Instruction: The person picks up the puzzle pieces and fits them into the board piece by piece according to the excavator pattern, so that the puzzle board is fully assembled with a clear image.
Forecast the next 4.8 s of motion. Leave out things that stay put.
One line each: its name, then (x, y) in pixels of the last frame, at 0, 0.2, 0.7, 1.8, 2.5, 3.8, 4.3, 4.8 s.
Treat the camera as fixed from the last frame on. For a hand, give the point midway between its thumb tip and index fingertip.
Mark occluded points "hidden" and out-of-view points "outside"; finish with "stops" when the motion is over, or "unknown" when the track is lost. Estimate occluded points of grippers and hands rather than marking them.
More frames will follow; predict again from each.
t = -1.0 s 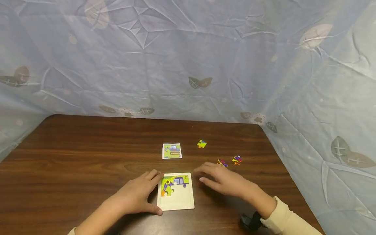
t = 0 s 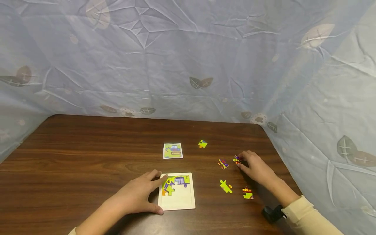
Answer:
purple, green and orange puzzle piece: (237, 160) (237, 160) (238, 159) (243, 153) (226, 164) (180, 188) (177, 190) (177, 190)
right hand: (236, 161) (237, 160) (238, 161) (244, 155) (228, 167) (183, 188) (179, 192) (179, 189)

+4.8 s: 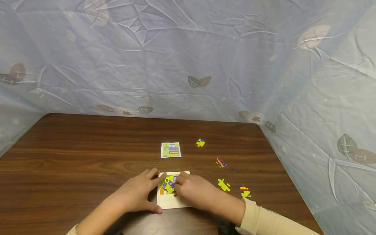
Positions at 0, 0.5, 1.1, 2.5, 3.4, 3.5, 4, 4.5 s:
purple and red striped puzzle piece: (221, 163) (221, 163) (221, 163) (224, 162) (225, 160) (226, 158) (228, 154) (219, 161)
right hand: (177, 188) (178, 190) (179, 190) (224, 164) (226, 161) (228, 160) (231, 157) (221, 164)

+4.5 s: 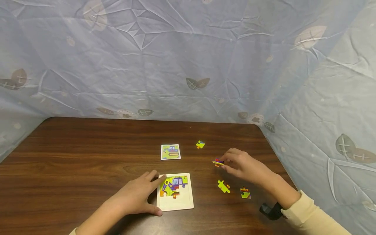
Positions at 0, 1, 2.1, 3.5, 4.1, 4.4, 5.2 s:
purple and red striped puzzle piece: (218, 163) (185, 189) stops
right hand: (220, 165) (189, 190) (185, 191) (188, 180) (200, 146) (201, 146) (203, 151)

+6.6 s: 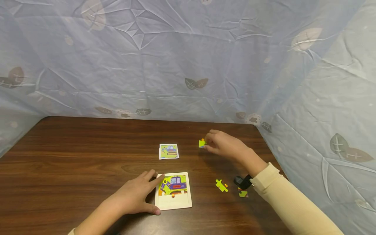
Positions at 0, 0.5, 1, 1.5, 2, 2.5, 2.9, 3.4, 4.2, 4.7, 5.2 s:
green puzzle piece with blue corner: (202, 144) (199, 151) (183, 169) (172, 185) (164, 199) stops
right hand: (205, 147) (202, 154) (186, 170) (175, 182) (169, 198) (166, 199) (165, 200) (165, 205) (163, 206) (195, 192) (220, 188)

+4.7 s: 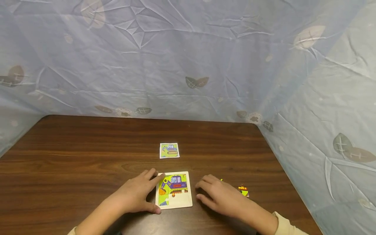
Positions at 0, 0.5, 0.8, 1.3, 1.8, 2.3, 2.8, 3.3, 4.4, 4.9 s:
long green puzzle piece with tabs: (222, 185) (222, 185) (221, 184) (222, 186) (221, 174) (221, 172) (209, 178) (188, 188) (173, 200) (172, 200)
right hand: (196, 192) (220, 188) (222, 188) (223, 189) (223, 177) (224, 175) (212, 181) (192, 188) (176, 202) (176, 200)

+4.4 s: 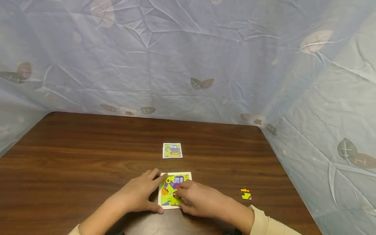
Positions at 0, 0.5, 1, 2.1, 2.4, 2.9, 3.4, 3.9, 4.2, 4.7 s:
green puzzle piece with orange wheels: (246, 194) (246, 194) (246, 194) (246, 194) (246, 194) (246, 194) (246, 195) (252, 184) (256, 179) (244, 182)
right hand: (178, 202) (178, 200) (178, 202) (221, 193) (241, 194) (245, 196) (245, 197) (251, 187) (254, 181) (244, 185)

